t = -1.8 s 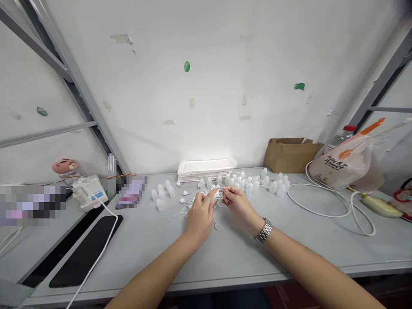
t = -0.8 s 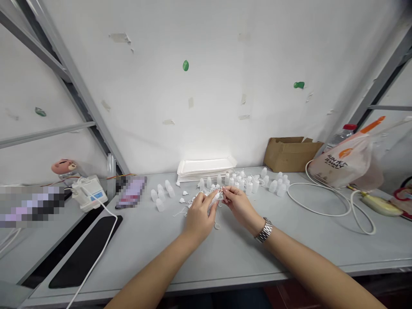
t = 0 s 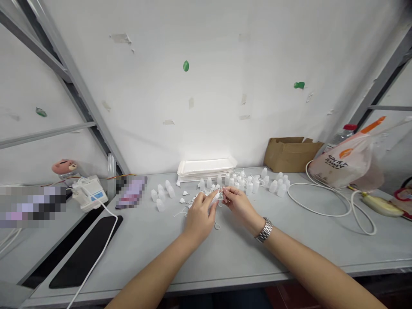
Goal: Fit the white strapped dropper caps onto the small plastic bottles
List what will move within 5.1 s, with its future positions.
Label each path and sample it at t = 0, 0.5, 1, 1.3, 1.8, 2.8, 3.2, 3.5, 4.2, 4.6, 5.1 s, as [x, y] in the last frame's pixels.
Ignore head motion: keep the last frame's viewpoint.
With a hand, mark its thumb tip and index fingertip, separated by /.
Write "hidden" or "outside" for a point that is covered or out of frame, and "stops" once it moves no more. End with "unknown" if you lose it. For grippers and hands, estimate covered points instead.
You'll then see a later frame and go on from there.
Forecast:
small translucent plastic bottle: [214, 199] [213, 199] [213, 198] [209, 198] [208, 197] [210, 207] stops
left hand: [214, 202]/[218, 191] [214, 203]/[218, 191] [214, 202]/[218, 191] [213, 200]/[213, 192] [214, 197]/[216, 195] [214, 205]/[218, 204] stops

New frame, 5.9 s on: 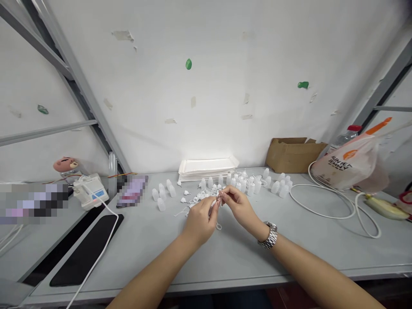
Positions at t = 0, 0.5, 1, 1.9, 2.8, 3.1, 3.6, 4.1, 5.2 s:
small translucent plastic bottle: [212, 207] [210, 200] [209, 199] [212, 206] [213, 205] [213, 206] [214, 203] stops
left hand: [216, 204]/[219, 204] [215, 197]/[217, 203] [214, 197]/[216, 202] [218, 203]/[221, 205] [218, 203]/[220, 205] [218, 205]/[220, 207] [218, 206]/[217, 192] stops
right hand: [222, 192]/[222, 199] [226, 188]/[224, 186] [225, 189]/[223, 186] [223, 190]/[223, 198] [221, 191]/[222, 199] [219, 193]/[221, 200] [219, 195]/[223, 203] [216, 197]/[222, 205] [218, 194]/[221, 199]

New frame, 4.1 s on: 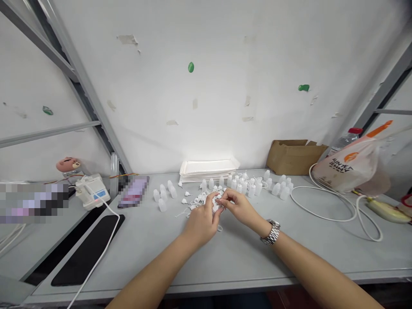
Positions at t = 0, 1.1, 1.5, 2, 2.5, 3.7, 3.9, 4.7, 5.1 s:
small translucent plastic bottle: [215, 206] [215, 203] [239, 198] [246, 194] [252, 192] hidden hidden hidden hidden
white strapped dropper cap: [216, 199] [216, 197] [237, 187] [244, 184] [251, 182] hidden hidden hidden hidden
small translucent plastic bottle: hidden hidden hidden hidden hidden [263, 161] [269, 144] [238, 169] [230, 177]
left hand: [219, 209]/[217, 195] [219, 205]/[216, 192] [219, 203]/[217, 192] [216, 203]/[216, 194] [216, 204]/[217, 195] [220, 193]/[223, 191] [191, 177]/[191, 177] [195, 179]/[188, 171] [186, 187]/[189, 182]
right hand: [217, 198]/[223, 206] [219, 195]/[222, 200] [239, 182]/[242, 187] [245, 180]/[248, 184] [265, 166]/[262, 167] [263, 163]/[260, 161] [266, 149]/[269, 140] [236, 170]/[237, 166] [229, 176]/[230, 175]

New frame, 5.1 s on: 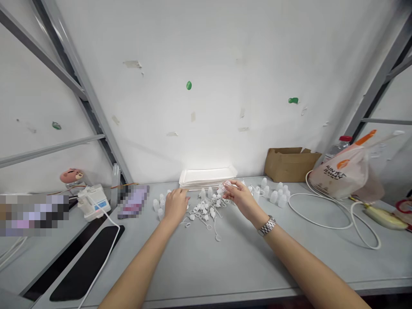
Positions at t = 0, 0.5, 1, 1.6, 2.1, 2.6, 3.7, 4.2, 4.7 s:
small translucent plastic bottle: [227, 185] [216, 197] [175, 183] [162, 181] [164, 183] [166, 183] [181, 190] [206, 208] [208, 210]
small dropper nozzle insert: hidden hidden hidden hidden [188, 190] [195, 184] [209, 197] [212, 200] [212, 199]
left hand: [185, 196]/[189, 191] [188, 196]/[189, 185] [182, 184]/[182, 180] [159, 178]/[162, 177] [165, 179]/[168, 180] [167, 180]/[169, 180] [187, 191]/[187, 190] [212, 210]/[210, 209] [214, 212]/[211, 214]
right hand: [226, 185]/[227, 184] [222, 191]/[222, 192] [194, 187]/[193, 191] [190, 199]/[184, 199] [189, 197]/[188, 192] [196, 190]/[192, 183] [207, 197]/[211, 198] [214, 200]/[215, 201] [213, 198]/[214, 200]

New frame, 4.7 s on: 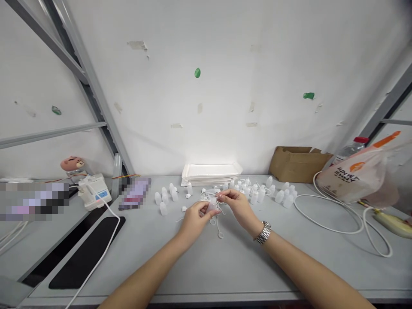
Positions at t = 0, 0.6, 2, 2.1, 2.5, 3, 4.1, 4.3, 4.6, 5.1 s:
small translucent plastic bottle: [212, 207] [212, 205] [210, 205] [211, 205] [215, 205] [214, 208] [210, 203] [208, 198] [189, 186] [194, 190]
left hand: [218, 209]/[215, 211] [218, 209]/[216, 209] [216, 207]/[217, 206] [216, 208]/[217, 206] [217, 209]/[222, 215] [218, 207]/[220, 218] [213, 206]/[214, 199] [211, 201]/[209, 191] [195, 188]/[190, 182] [200, 191]/[195, 186]
right hand: [219, 195]/[219, 196] [219, 196]/[217, 198] [215, 200]/[212, 199] [215, 200]/[212, 199] [218, 204]/[214, 206] [216, 200]/[211, 203] [217, 197]/[209, 196] [223, 190]/[214, 190] [211, 212]/[208, 210] [211, 214]/[208, 213]

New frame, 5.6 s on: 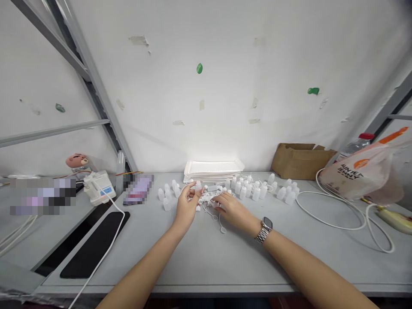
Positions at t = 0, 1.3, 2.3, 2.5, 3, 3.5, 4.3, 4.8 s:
small translucent plastic bottle: [198, 186] [201, 188] [209, 193] [215, 197] [211, 196] [216, 198] [219, 204] [219, 204]
white strapped dropper cap: [214, 203] [222, 194] [229, 185] [229, 185] [228, 189] [224, 192] [224, 197] [224, 198]
left hand: [203, 188]/[198, 183] [205, 190]/[201, 185] [213, 197]/[210, 190] [218, 200]/[217, 193] [216, 199]/[212, 192] [220, 203]/[219, 196] [221, 206]/[227, 214] [221, 206]/[225, 213]
right hand: [217, 206]/[211, 203] [221, 192]/[223, 196] [231, 185]/[225, 185] [231, 184]/[227, 185] [229, 188]/[226, 186] [224, 191]/[221, 190] [224, 198]/[222, 199] [223, 198]/[223, 201]

